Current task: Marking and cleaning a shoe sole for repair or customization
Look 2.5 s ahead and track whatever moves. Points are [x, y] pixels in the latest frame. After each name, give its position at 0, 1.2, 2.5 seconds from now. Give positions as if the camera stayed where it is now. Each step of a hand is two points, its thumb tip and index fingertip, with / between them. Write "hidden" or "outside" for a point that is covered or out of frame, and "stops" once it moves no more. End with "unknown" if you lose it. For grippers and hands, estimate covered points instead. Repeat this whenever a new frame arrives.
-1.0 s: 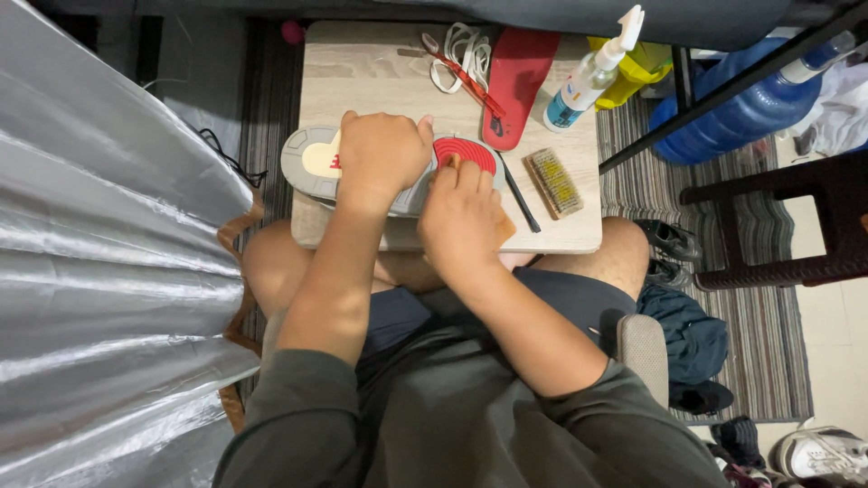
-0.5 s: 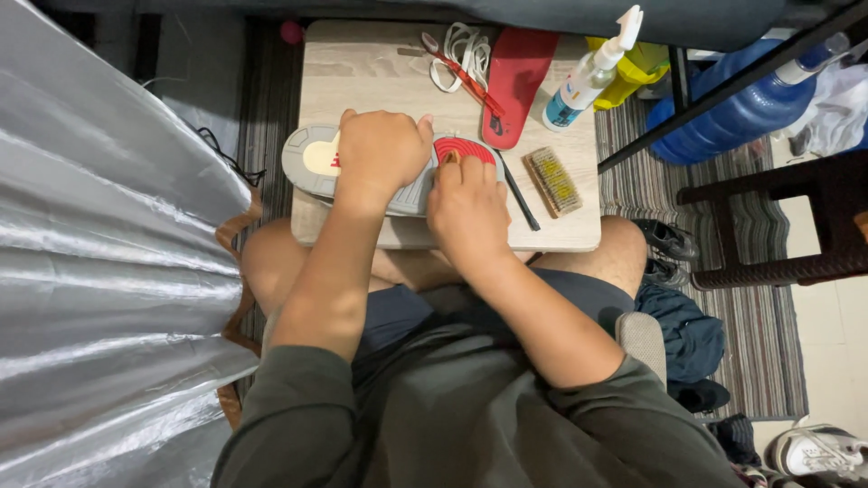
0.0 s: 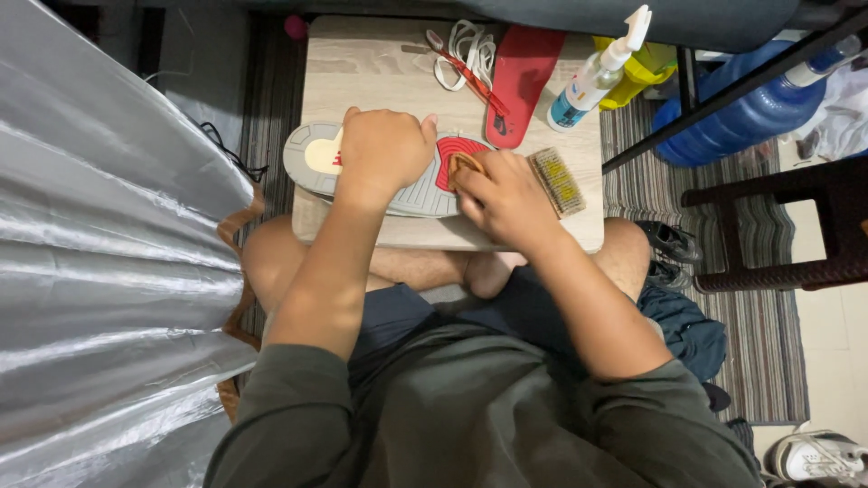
orange-brown cloth: [465, 165] [520, 164] [497, 193]
right hand: [458, 190]/[459, 179] [510, 162]/[522, 167] [532, 165]/[533, 179]

